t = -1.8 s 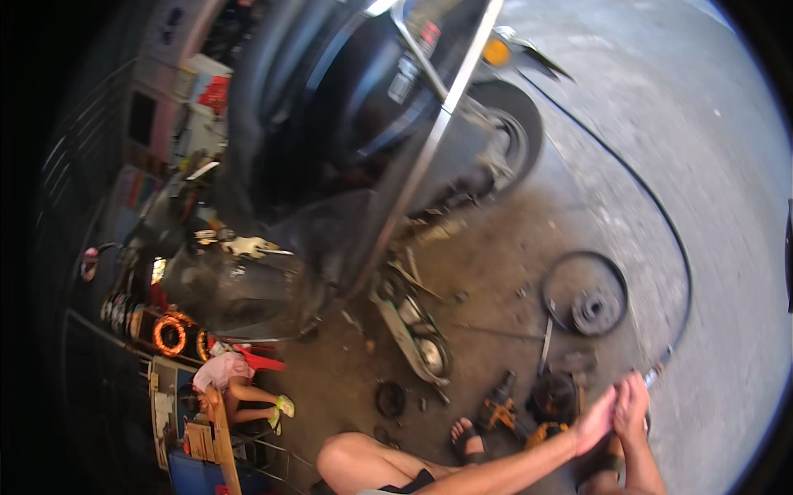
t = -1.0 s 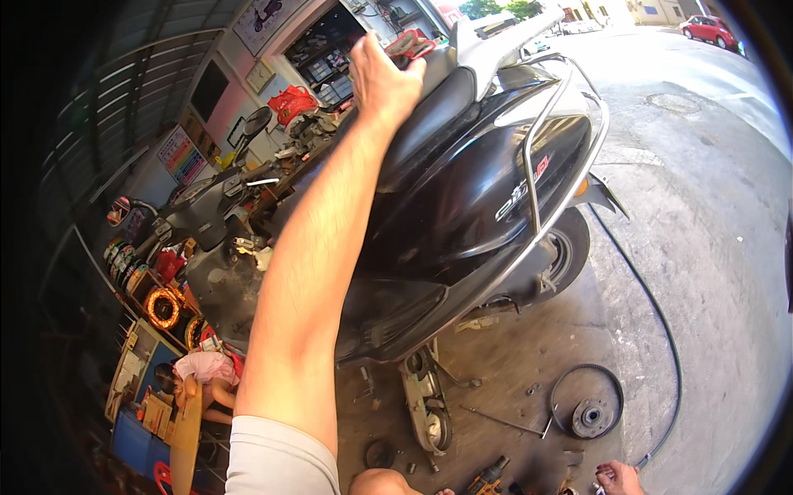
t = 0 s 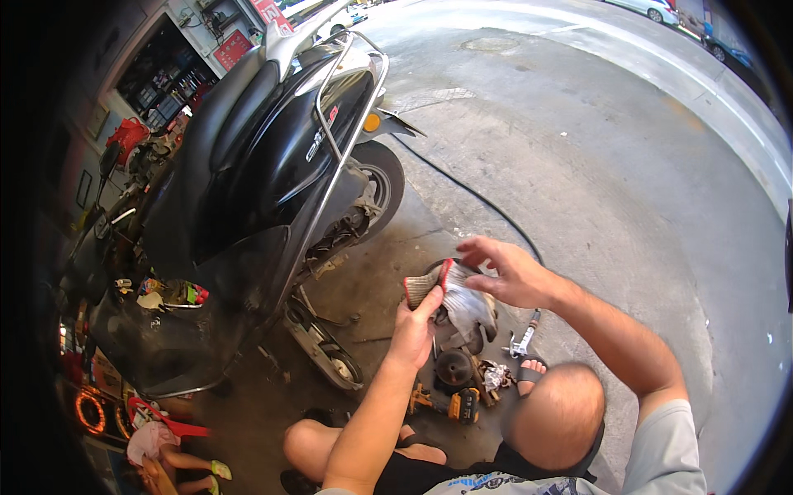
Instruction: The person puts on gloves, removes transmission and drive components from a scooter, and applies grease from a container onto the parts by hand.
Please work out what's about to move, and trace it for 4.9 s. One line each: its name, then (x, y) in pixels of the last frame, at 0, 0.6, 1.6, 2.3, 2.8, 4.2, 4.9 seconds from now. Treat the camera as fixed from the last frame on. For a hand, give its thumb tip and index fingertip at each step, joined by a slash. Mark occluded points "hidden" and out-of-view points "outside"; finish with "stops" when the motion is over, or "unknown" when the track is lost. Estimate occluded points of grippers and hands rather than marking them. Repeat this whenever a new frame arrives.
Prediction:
left hand: (439, 288)/(446, 275) (465, 337)/(472, 321) (483, 330)/(472, 317) (468, 376)/(464, 362) (480, 360)/(474, 349) (442, 308)/(467, 308) (455, 344)/(453, 355)
right hand: (470, 283)/(465, 256) (474, 339)/(467, 329) (481, 328)/(489, 326) (474, 340)/(472, 340) (476, 347)/(477, 347) (441, 385)/(443, 382) (457, 354)/(456, 353)

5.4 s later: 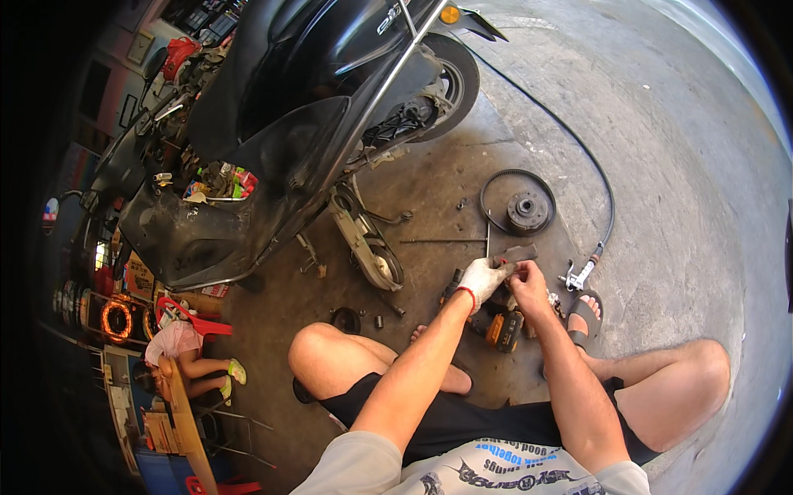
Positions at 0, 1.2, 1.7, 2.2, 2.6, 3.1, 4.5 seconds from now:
black rubber drive belt: (515, 202) (515, 202) (515, 202) (515, 202) (515, 202) (506, 196) (496, 206)
left hand: (514, 265)/(512, 267) (561, 299)/(557, 294) (570, 319)/(562, 314) (556, 272)/(549, 268) (511, 195)/(498, 196) (513, 190)/(505, 200) (502, 201)/(502, 213)
right hand: (511, 276)/(513, 269) (523, 286)/(509, 274) (522, 269)/(520, 259) (548, 252)/(550, 254) (544, 231)/(539, 238) (537, 214)/(547, 226) (534, 223)/(546, 231)

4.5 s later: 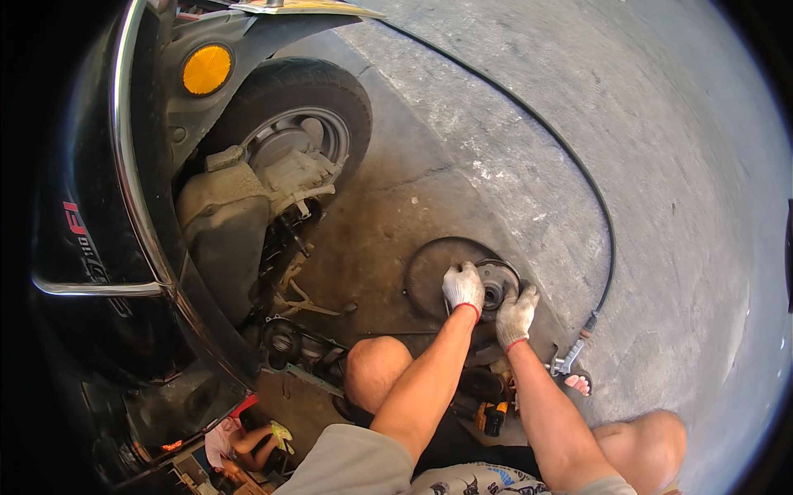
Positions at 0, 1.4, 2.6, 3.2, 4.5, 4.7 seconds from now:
round metal clutch pulley assembly: (492, 291) (490, 287) (497, 288) (438, 325) (315, 249) (311, 246)
black rubber drive belt: (455, 275) (454, 279) (445, 251) (382, 326) (280, 295) (276, 294)
left hand: (461, 258)/(465, 265) (464, 252)/(464, 253) (475, 287)/(493, 283) (426, 318)/(453, 299) (283, 257)/(302, 231) (278, 252)/(297, 227)
right hand: (508, 286)/(526, 283) (512, 280)/(521, 264) (521, 284)/(510, 254) (479, 325)/(435, 308) (325, 239)/(346, 211) (318, 231)/(340, 205)

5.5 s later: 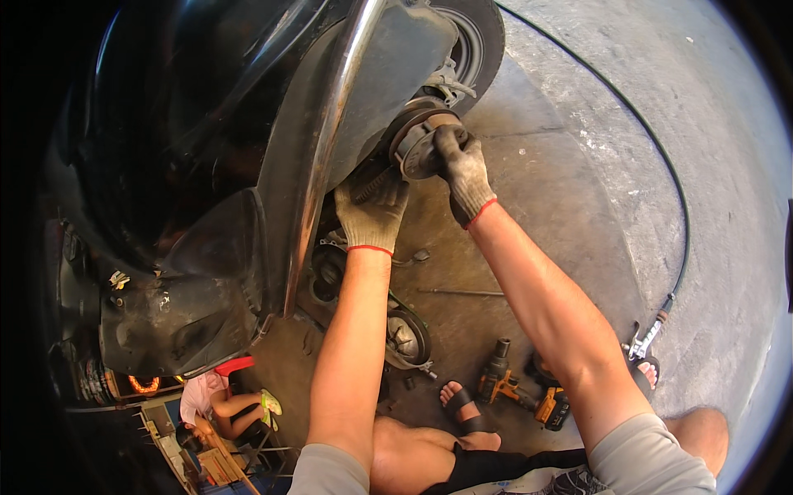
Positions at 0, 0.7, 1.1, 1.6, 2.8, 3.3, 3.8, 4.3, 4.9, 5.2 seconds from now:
black rubber drive belt: (372, 173) (374, 168) (372, 163) (364, 169) (380, 154) (388, 151) hidden hidden (355, 174) hidden
left hand: (353, 170)/(374, 156) (346, 163)/(373, 148) (344, 161)/(369, 147) (332, 161)/(362, 149) (345, 156)/(364, 144) (348, 152)/(368, 143) (358, 164)/(376, 151) (339, 152)/(354, 134) (415, 244)/(421, 242) (493, 312)/(483, 309)
right hand: (441, 124)/(449, 130) (408, 151)/(471, 132) (407, 145)/(453, 137) (404, 155)/(457, 130) (623, 339)/(628, 333) (528, 270)/(536, 267) (369, 171)/(376, 176) (369, 174)/(356, 166) (361, 185)/(348, 173) (343, 195)/(331, 186)

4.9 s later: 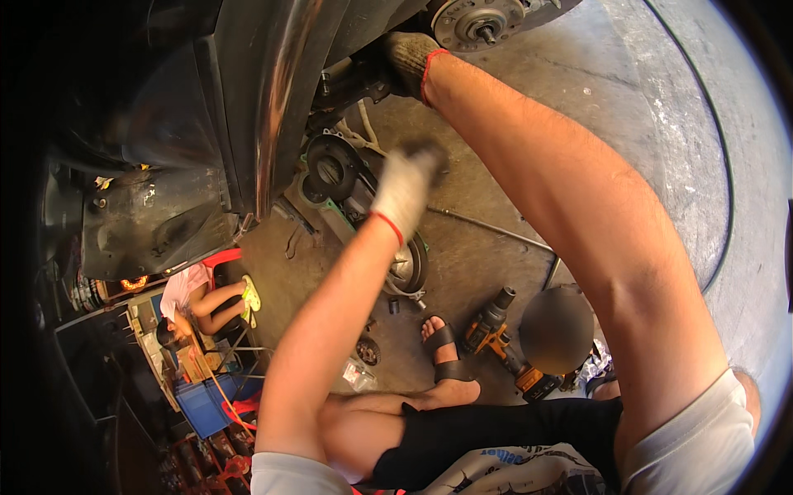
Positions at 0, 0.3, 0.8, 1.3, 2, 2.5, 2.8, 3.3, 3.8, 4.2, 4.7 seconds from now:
toothed metal pulley disc: (556, 329) (556, 329) (563, 339) (560, 330) (370, 157) (363, 119) (365, 114) (364, 113) (339, 100) (328, 96) (329, 101)
left hand: (429, 153)/(436, 152) (499, 254)/(488, 247) (564, 355)/(549, 299) (573, 337)/(565, 306) (405, 177)/(383, 147) (328, 120)/(361, 103) (318, 118)/(353, 105) (313, 107)/(347, 88) (291, 104)/(313, 85) (284, 83)/(300, 67) (287, 79)/(307, 64)
right hand: (377, 73)/(363, 57) (352, 81)/(340, 71) (344, 63)/(342, 61) (350, 46)/(346, 53) (373, 53)/(368, 60) (377, 60)/(381, 65) (372, 62)/(376, 64) (372, 63)/(375, 68) (380, 63)/(383, 64) (367, 58)/(363, 62) (360, 53)/(345, 56)

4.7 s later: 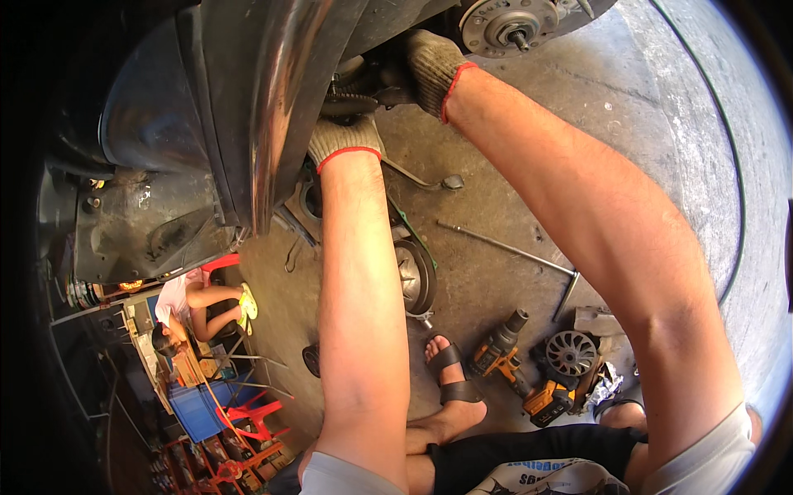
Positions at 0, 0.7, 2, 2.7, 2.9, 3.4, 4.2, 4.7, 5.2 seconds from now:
toothed metal pulley disc: (344, 105) (362, 95) (319, 96) (333, 94) (341, 88) (335, 88) (345, 91) stops
finned fan plate: (570, 353) (570, 353) (570, 353) (570, 353) (570, 353) (570, 353) (574, 354) (537, 324) (343, 113)
left hand: (299, 79)/(321, 63) (322, 92)/(347, 65) (320, 90)/(328, 83) (346, 62)/(334, 97) (346, 61)/(335, 99) (335, 64)/(341, 84) (565, 371)/(569, 323) (529, 326)/(543, 307) (308, 126)/(327, 109)
right hand: (380, 54)/(362, 57) (369, 71)/(366, 63) (352, 44)/(331, 60) (382, 66)/(361, 59) (395, 55)/(369, 42) (364, 69)/(347, 61) (339, 67)/(331, 65) (379, 45)/(370, 46) (385, 77)/(370, 60)

